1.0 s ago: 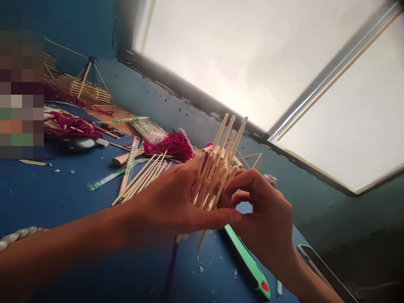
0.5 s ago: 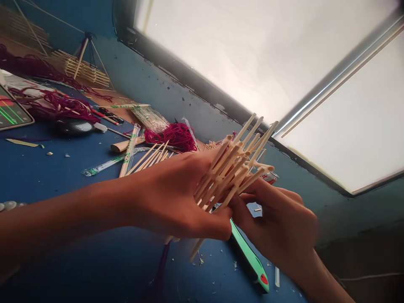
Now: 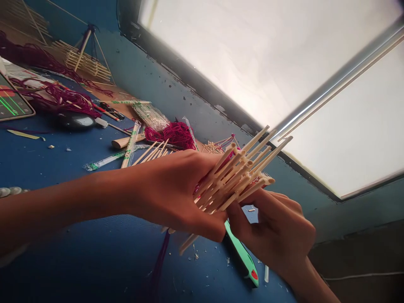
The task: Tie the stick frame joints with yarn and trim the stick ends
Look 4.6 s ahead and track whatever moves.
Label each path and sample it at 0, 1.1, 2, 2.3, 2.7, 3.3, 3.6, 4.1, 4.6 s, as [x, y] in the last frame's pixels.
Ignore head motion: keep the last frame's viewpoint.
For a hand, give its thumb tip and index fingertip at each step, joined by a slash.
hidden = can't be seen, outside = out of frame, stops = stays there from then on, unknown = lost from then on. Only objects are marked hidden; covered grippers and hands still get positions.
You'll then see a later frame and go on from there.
wooden stick frame with magenta yarn: [230, 181] [233, 171] [252, 192] [253, 195] [255, 197] [257, 199] [257, 198] [257, 194] [248, 174]
left hand: [219, 223]/[223, 205] [218, 213]/[226, 196] [213, 224]/[218, 207] [208, 234]/[223, 216] [204, 225]/[237, 214] [200, 235]/[245, 206] [200, 233]/[249, 205] [203, 228]/[246, 199] [207, 203]/[234, 191]
right hand: [226, 197]/[230, 210] [225, 197]/[228, 206] [232, 207]/[230, 228] [233, 209]/[230, 229] [231, 214]/[224, 226] [230, 209]/[223, 231] [234, 215]/[227, 232] [232, 219]/[225, 229] [218, 197]/[224, 200]

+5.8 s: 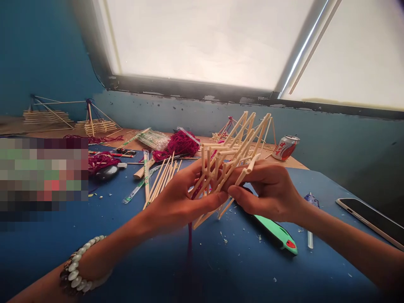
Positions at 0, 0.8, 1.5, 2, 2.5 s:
wooden stick frame with magenta yarn: [227, 164] [211, 160] [198, 154] [199, 162] [199, 173]
left hand: [234, 200]/[235, 167] [225, 179]/[221, 157] [191, 151]/[200, 138] [217, 192]/[214, 171] [218, 201]/[216, 197]
right hand: [226, 181]/[242, 202] [220, 167]/[224, 188] [214, 173]/[217, 175] [210, 188]/[214, 179] [204, 202]/[217, 193]

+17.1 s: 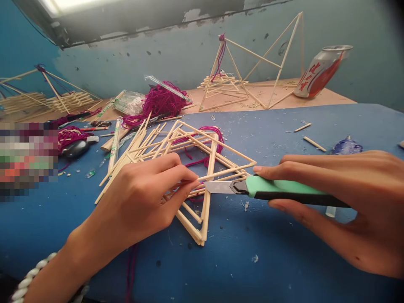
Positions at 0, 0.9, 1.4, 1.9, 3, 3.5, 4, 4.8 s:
green and black utility knife: [278, 189] [265, 183] [258, 182] [253, 181] [267, 179] [262, 177] [257, 174] [266, 176]
left hand: [191, 182]/[193, 185] [190, 179]/[190, 182] [192, 179]/[189, 186] [191, 175]/[181, 185] [191, 178]/[185, 185] [192, 175]/[185, 185] [193, 175]/[186, 185] [188, 176]/[183, 183]
right hand: [281, 193]/[255, 182] [267, 188]/[256, 177] [266, 188]/[253, 176] [268, 187]/[254, 180] [274, 186]/[262, 173] unknown

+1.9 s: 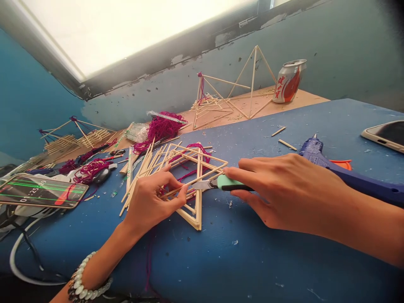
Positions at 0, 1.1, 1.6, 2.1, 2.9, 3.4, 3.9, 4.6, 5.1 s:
green and black utility knife: [231, 183] [242, 181] [238, 180] [234, 178] [240, 179] [242, 179] [240, 178] [233, 178] [241, 178]
right hand: [242, 187]/[232, 183] [248, 186]/[237, 177] unknown

